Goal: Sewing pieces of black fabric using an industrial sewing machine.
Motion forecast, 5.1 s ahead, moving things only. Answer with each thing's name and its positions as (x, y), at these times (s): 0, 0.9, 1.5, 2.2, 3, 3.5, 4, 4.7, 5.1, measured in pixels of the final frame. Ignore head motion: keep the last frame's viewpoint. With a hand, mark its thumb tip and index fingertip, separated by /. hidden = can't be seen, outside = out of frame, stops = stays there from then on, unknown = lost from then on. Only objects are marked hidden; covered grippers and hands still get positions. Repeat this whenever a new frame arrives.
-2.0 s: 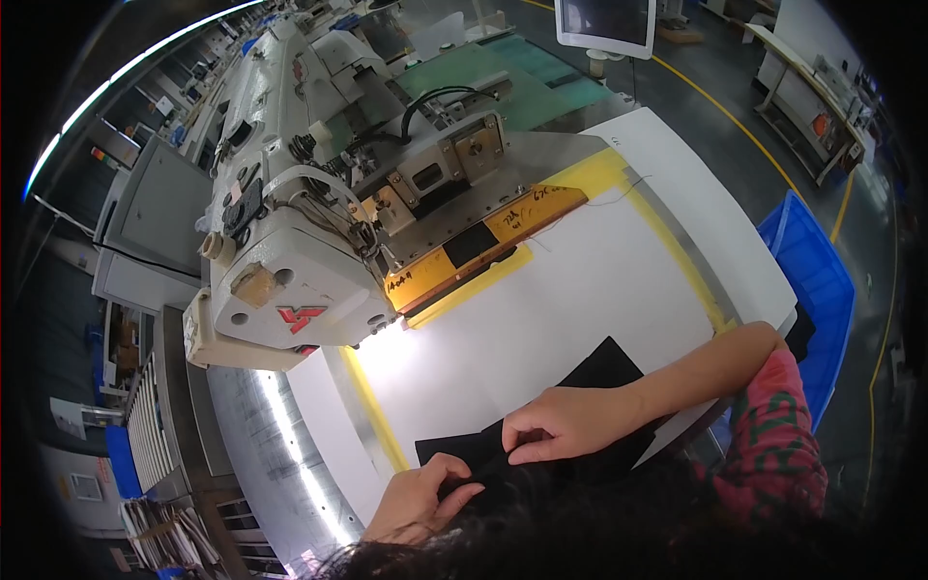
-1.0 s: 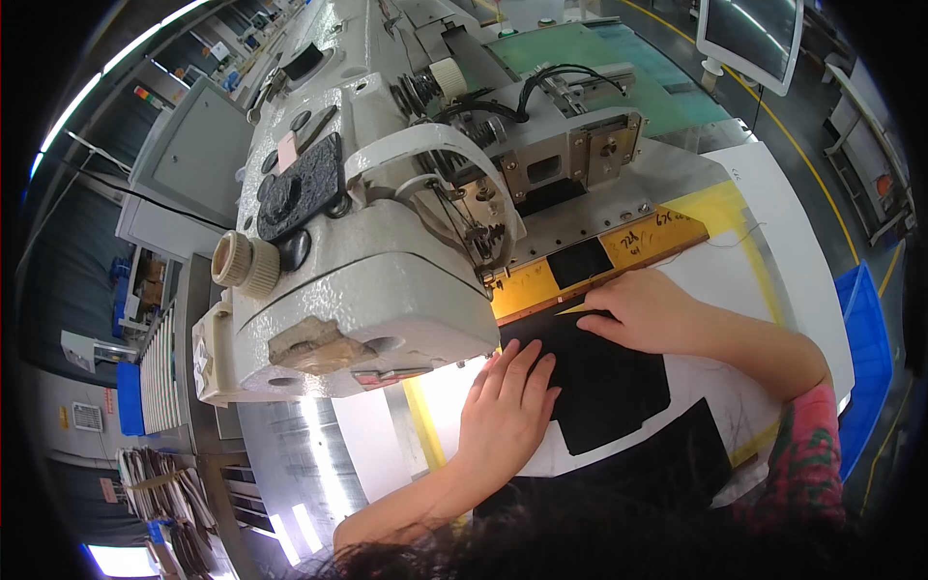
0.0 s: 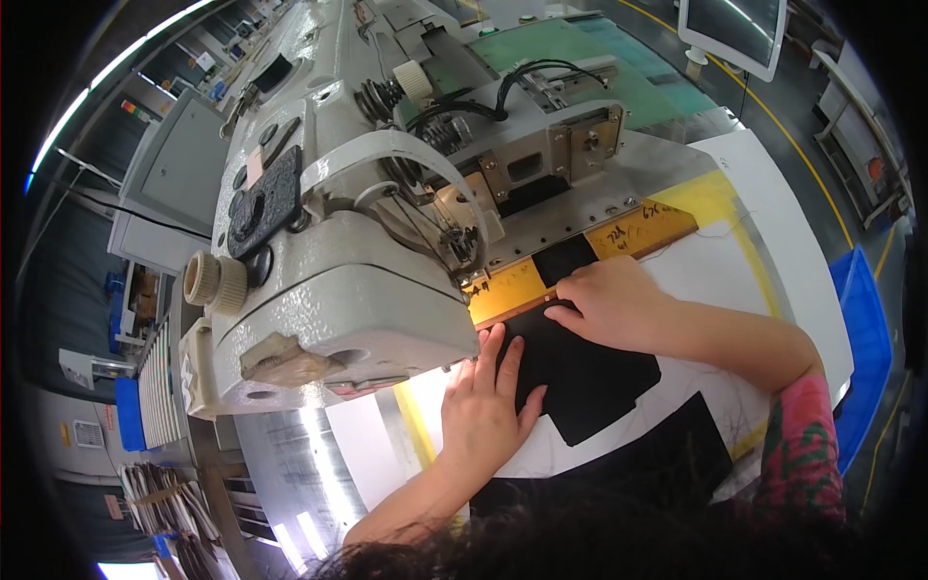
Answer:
black fabric piece: (586, 374) (565, 364) (561, 362) (559, 360) (562, 365) (561, 363) (558, 361) (559, 365) (560, 370)
right hand: (554, 314)/(574, 303) (596, 369)/(597, 315) (578, 373)/(569, 324) (565, 371)/(559, 315) (585, 369)/(578, 312) stops

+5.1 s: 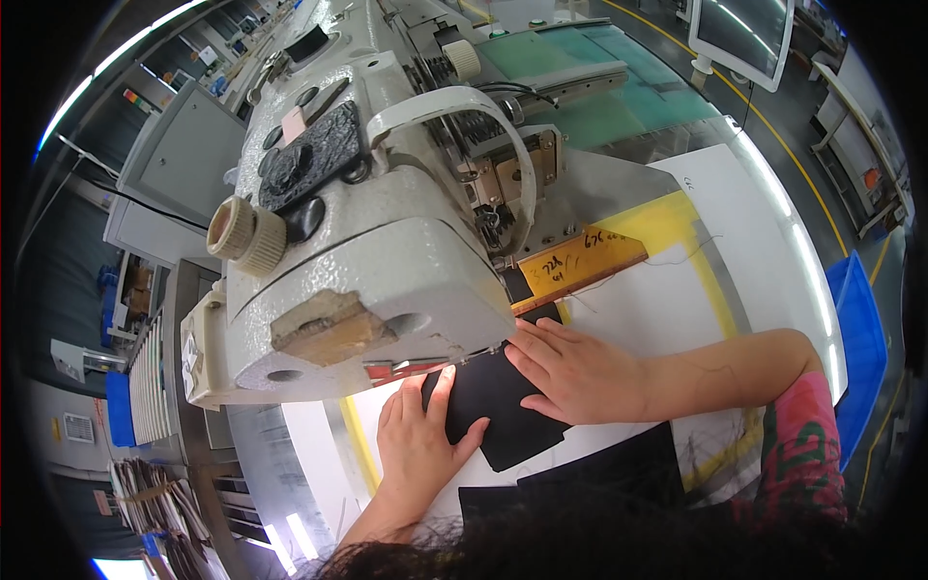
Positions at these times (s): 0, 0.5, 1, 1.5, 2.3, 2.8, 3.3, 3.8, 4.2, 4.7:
black fabric piece: (493, 394) (510, 392) (487, 381) (482, 380) (484, 377) (482, 383) (480, 379) (481, 382) (478, 380) (470, 379)
left hand: (480, 419)/(448, 368) (482, 413)/(452, 365) (548, 395)/(539, 342) (563, 397)/(546, 337) (569, 392)/(545, 331) (575, 386)/(546, 328) (569, 389)/(548, 327) (568, 390)/(543, 335) (550, 418)/(530, 375) outside
right hand: (525, 405)/(514, 347) (559, 396)/(547, 339) (557, 382)/(541, 333) (570, 377)/(551, 330) (575, 358)/(554, 324) (575, 358)/(554, 322) (575, 357)/(554, 322) (572, 359)/(560, 330) (588, 416)/(581, 397) (550, 429)/(508, 400)

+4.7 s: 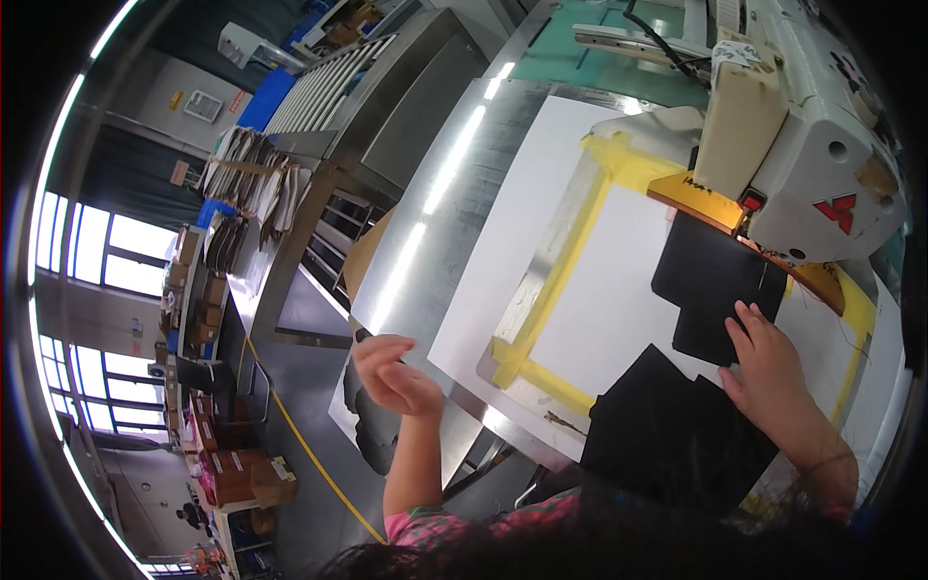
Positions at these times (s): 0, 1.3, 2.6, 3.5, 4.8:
black fabric piece: hidden hidden (592, 236) (773, 249) (773, 255)
left hand: (380, 366)/(399, 348) (591, 242)/(589, 205) (603, 182)/(603, 161) (722, 335)/(750, 279) (707, 328)/(731, 270)

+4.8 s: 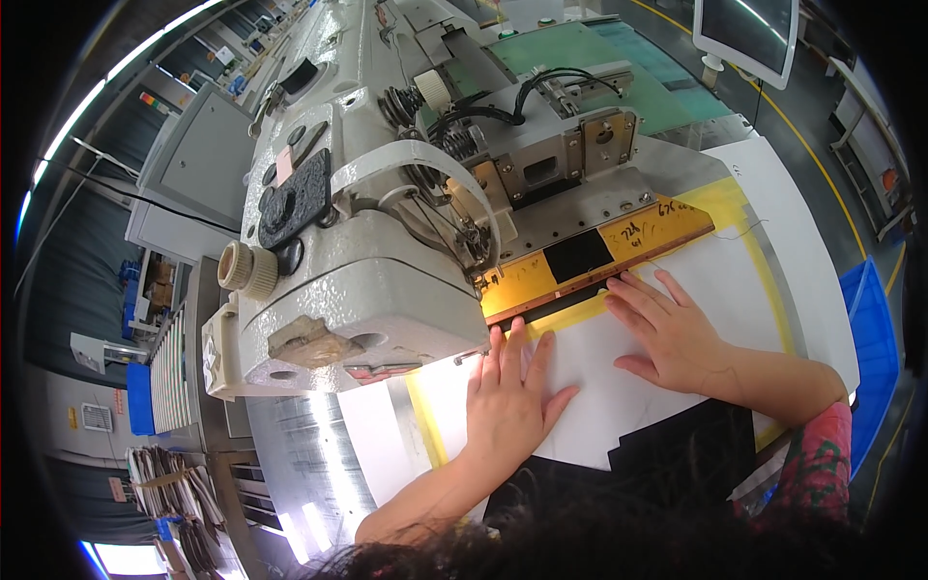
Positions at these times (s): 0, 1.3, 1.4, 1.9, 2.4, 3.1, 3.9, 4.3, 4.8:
black fabric piece: (667, 457) (676, 454) (666, 461) (650, 469) (591, 376) (586, 362) (564, 360) stops
left hand: (569, 392)/(545, 333) (583, 441)/(586, 398) (627, 458)/(630, 414) (627, 444)/(623, 421) (549, 396)/(539, 348) (553, 390)/(534, 332) (545, 391)/(526, 334) (542, 392)/(528, 333) (555, 388)/(553, 327)
right hand: (617, 362)/(617, 299) (680, 420)/(677, 377) (690, 436)/(693, 414) (670, 427)/(662, 414) (550, 319)/(559, 303) (600, 288)/(597, 270) (573, 369)/(573, 317) (567, 379)/(565, 321) (563, 390)/(567, 318)

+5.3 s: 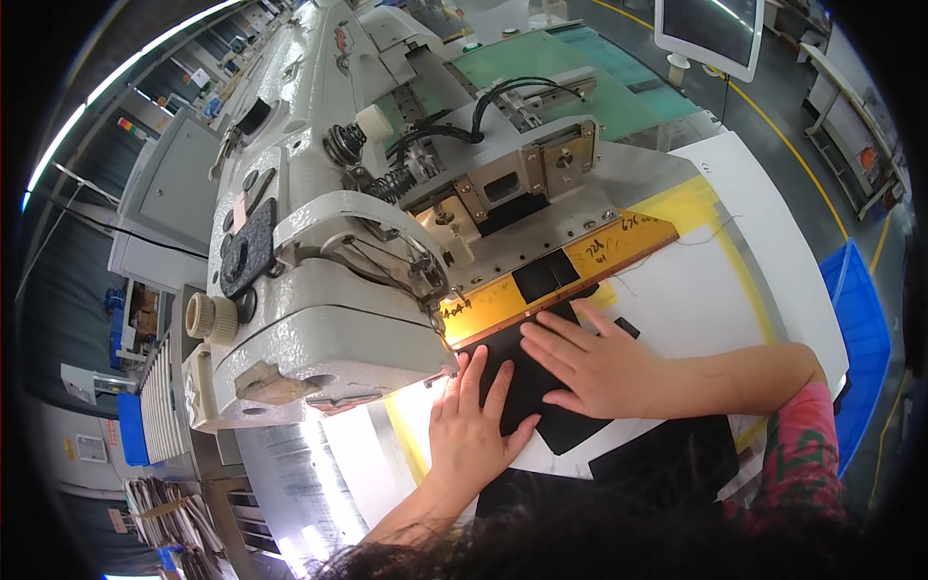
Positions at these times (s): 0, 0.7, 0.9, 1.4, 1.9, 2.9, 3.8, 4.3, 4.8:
black fabric piece: (536, 381) (540, 378) (540, 378) (540, 378) (537, 381) (558, 384) (546, 378) stops
left hand: (531, 416)/(507, 362) (533, 414)/(504, 355) (533, 415)/(504, 356) (531, 416)/(503, 356) (524, 423)/(498, 362) (526, 409)/(496, 362) (590, 364)/(582, 334) (587, 372)/(580, 340) (593, 369)/(580, 330)
right hand: (549, 394)/(534, 333) (566, 383)/(555, 323) (568, 382)/(557, 323) (569, 385)/(557, 325) (567, 386)/(553, 326) (608, 372)/(585, 341) (614, 338)/(599, 325) (611, 331)/(604, 321) (614, 329)/(597, 316)

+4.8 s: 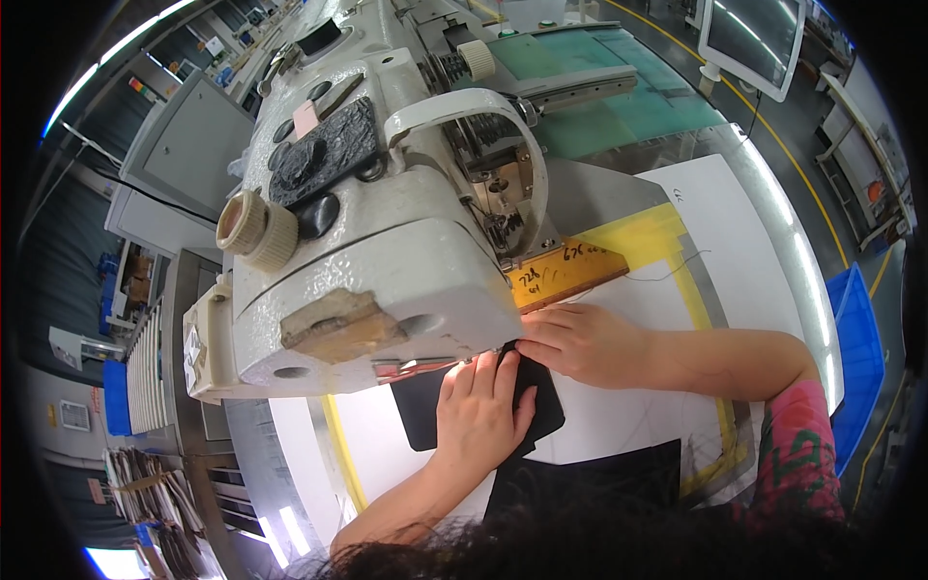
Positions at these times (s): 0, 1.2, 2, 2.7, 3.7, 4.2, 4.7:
black fabric piece: hidden hidden hidden hidden (659, 351) (871, 367) hidden
black fabric piece: (471, 394) (469, 394) (471, 393) (458, 395) (661, 357) (868, 364) hidden
left hand: (523, 392)/(511, 354) (525, 391)/(512, 350) (526, 390)/(512, 350) (600, 494)/(610, 457) (464, 519)/(467, 491) (422, 506)/(416, 477) (242, 571)/(245, 568)
right hand: (546, 358)/(529, 342) (551, 373)/(530, 340) (549, 374)/(538, 347) (531, 423)/(499, 401) (751, 313)/(747, 291) (842, 397)/(844, 383) (815, 349)/(812, 337)

